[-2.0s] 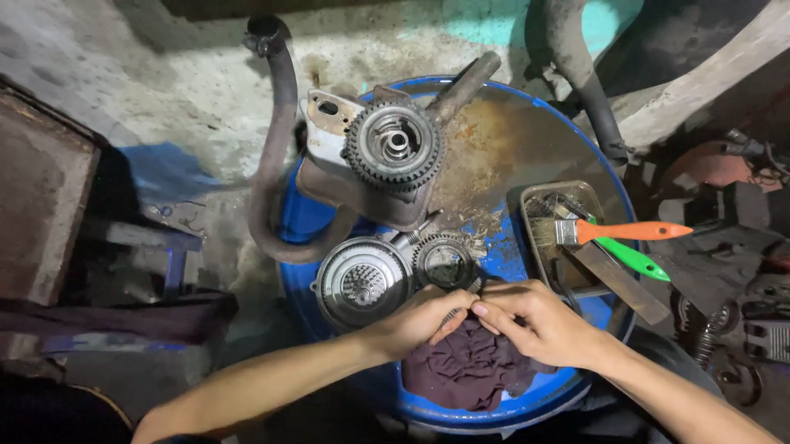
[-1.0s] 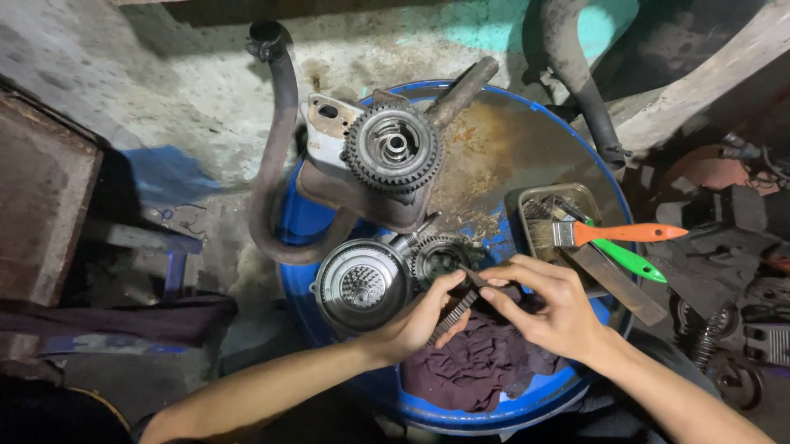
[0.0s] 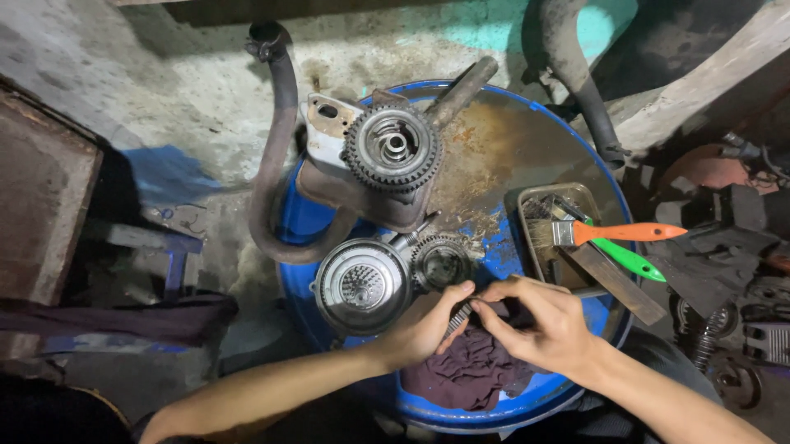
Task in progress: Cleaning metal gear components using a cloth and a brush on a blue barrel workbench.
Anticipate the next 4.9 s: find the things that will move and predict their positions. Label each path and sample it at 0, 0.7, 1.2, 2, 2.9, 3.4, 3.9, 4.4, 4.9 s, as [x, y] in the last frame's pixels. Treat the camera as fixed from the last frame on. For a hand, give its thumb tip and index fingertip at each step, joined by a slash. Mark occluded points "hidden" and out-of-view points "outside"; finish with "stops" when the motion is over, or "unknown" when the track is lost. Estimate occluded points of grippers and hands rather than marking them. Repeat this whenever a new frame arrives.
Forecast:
left hand: [469, 281]/[439, 352] [460, 281]/[442, 343] [456, 284]/[441, 334] [455, 284]/[439, 329] [453, 274]/[449, 330] [459, 273]/[440, 339] [456, 266]/[445, 333] [448, 272]/[464, 323] [455, 270]/[448, 334]
right hand: [477, 308]/[488, 299] [476, 322]/[466, 305] [470, 313]/[465, 290] [466, 304]/[470, 311] [466, 303]/[460, 298] [463, 304]/[463, 311] [467, 299]/[468, 266] [472, 297]/[450, 276] [466, 300]/[456, 292]

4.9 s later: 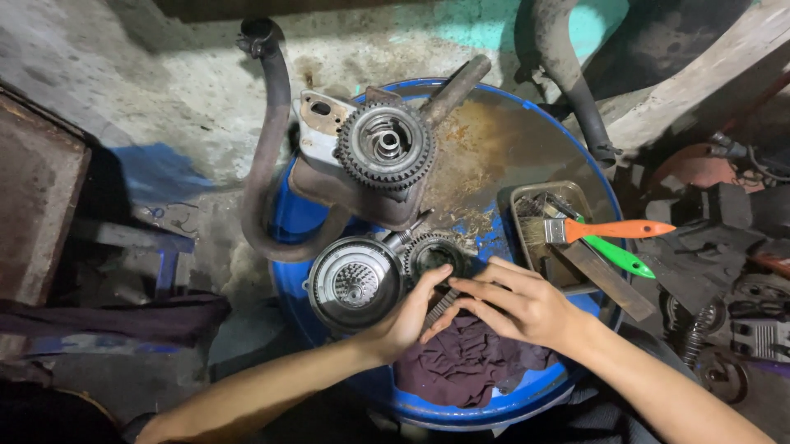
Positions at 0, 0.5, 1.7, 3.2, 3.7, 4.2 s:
left hand: [449, 266]/[441, 329] [457, 266]/[459, 323] [440, 278]/[462, 294] [439, 283]/[444, 348] stops
right hand: [459, 295]/[450, 286] [464, 294]/[465, 292] [459, 290]/[449, 287] [464, 315]/[460, 302] [472, 296]/[480, 286] [458, 313]/[453, 291]

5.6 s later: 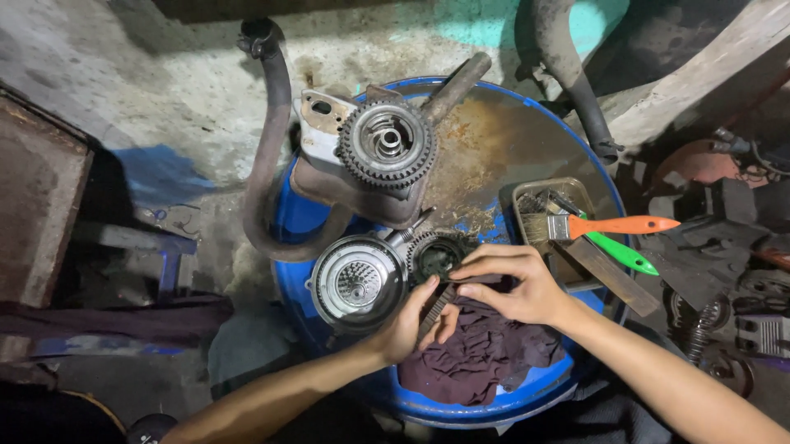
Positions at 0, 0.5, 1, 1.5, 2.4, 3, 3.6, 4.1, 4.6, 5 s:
thin toothed metal gear: [438, 307] [438, 313] [440, 312] [438, 308] [442, 315] [441, 320] [439, 315] [440, 291] [444, 284] [450, 286]
left hand: [435, 274]/[441, 343] [438, 276]/[442, 346] [438, 278]/[443, 348] [438, 276]/[441, 345] [445, 283]/[443, 353] [449, 284]/[445, 353] [460, 283]/[454, 346] [451, 284]/[459, 310] [442, 262]/[471, 293] [464, 277]/[477, 305]
right hand: [460, 290]/[451, 276] [457, 304]/[451, 286] [460, 305]/[457, 295] [460, 291]/[454, 273] [466, 310]/[461, 307] [474, 314]/[461, 302] [461, 297]/[460, 302] [482, 275]/[480, 268] [459, 284]/[457, 282] [460, 286]/[461, 286]

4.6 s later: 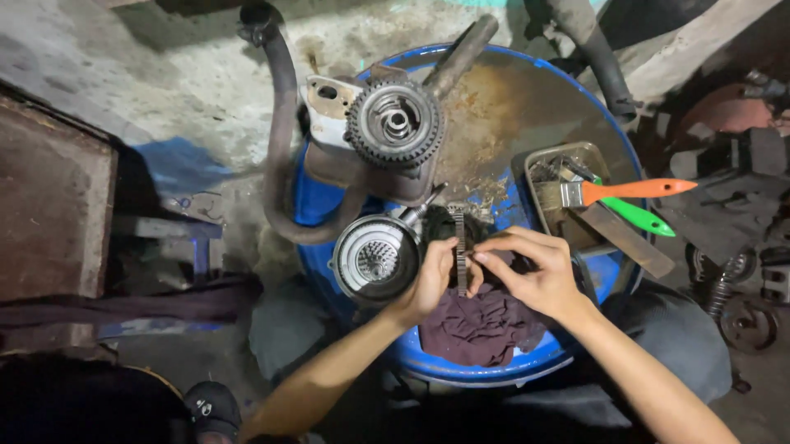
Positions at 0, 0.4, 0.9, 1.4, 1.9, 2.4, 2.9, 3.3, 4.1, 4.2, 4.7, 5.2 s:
thin toothed metal gear: [460, 253] [467, 254] [472, 260] stops
left hand: [458, 232]/[487, 260] [480, 245]/[493, 271] [477, 258]/[495, 271] [483, 254]/[503, 269] [487, 264]/[496, 288] [480, 261]/[476, 303] [486, 257]/[489, 295] [475, 261]/[484, 286] [474, 254]/[479, 297] [473, 257]/[480, 292] [474, 270]/[471, 297] [475, 274]/[460, 306]
right hand: [475, 254]/[473, 253] [476, 257]/[477, 256] [482, 265]/[483, 265] [478, 271]/[489, 294] [475, 276]/[479, 296] [493, 265]/[493, 283] [485, 270]/[478, 272] [482, 274]/[487, 277] [489, 269]/[486, 274] [487, 271]/[487, 276] [482, 280]/[486, 283] [478, 284]/[479, 287]

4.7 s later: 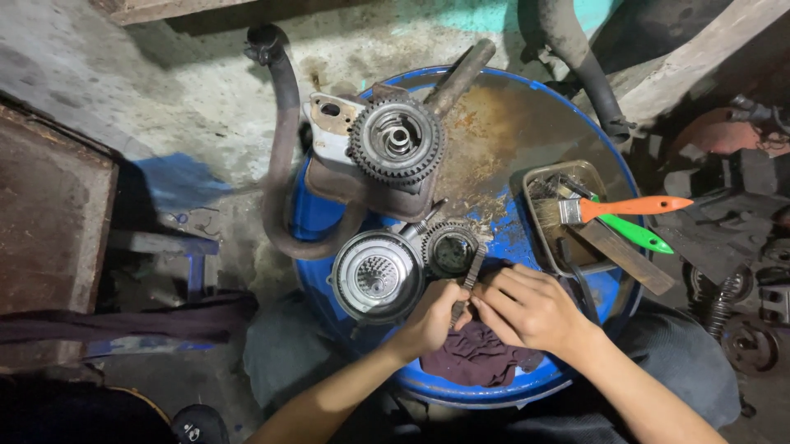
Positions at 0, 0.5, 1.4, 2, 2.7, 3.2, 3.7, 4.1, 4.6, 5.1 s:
left hand: [471, 288]/[469, 316] [472, 293]/[458, 325] [471, 292]/[458, 316] [474, 294]/[454, 329] [474, 301]/[452, 327] [480, 305]/[461, 321] [473, 295]/[450, 322] [472, 290]/[456, 324] [471, 295]/[459, 317] [470, 295]/[453, 320]
right hand: [479, 298]/[484, 301] [475, 302]/[476, 305] [483, 305]/[497, 303] [478, 310]/[493, 316] [483, 305]/[496, 306] [483, 306]/[499, 311] [488, 301]/[499, 305] [484, 301]/[499, 304] [481, 304]/[494, 305] [479, 300]/[493, 308]

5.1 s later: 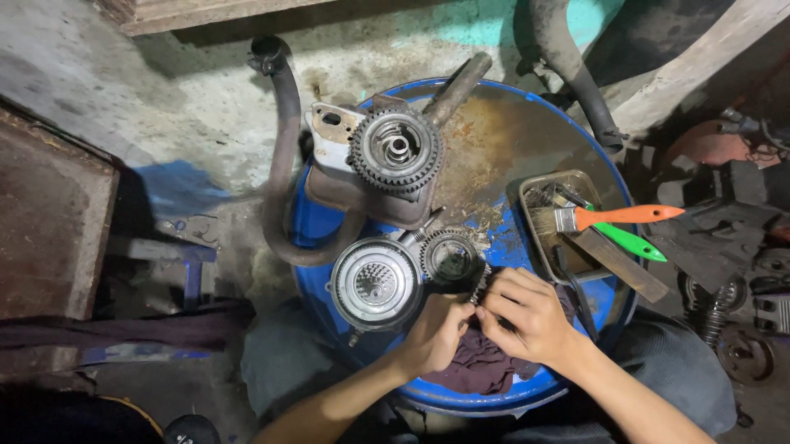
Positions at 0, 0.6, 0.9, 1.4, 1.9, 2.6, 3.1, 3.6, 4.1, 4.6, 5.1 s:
left hand: [469, 302]/[452, 327] [470, 308]/[446, 322] [471, 301]/[449, 341] [471, 305]/[451, 340] [472, 312]/[446, 333] [471, 308]/[444, 342] [471, 307]/[450, 340] [470, 309]/[445, 336] [468, 314]/[451, 346] [471, 304]/[456, 348] [469, 293]/[454, 341]

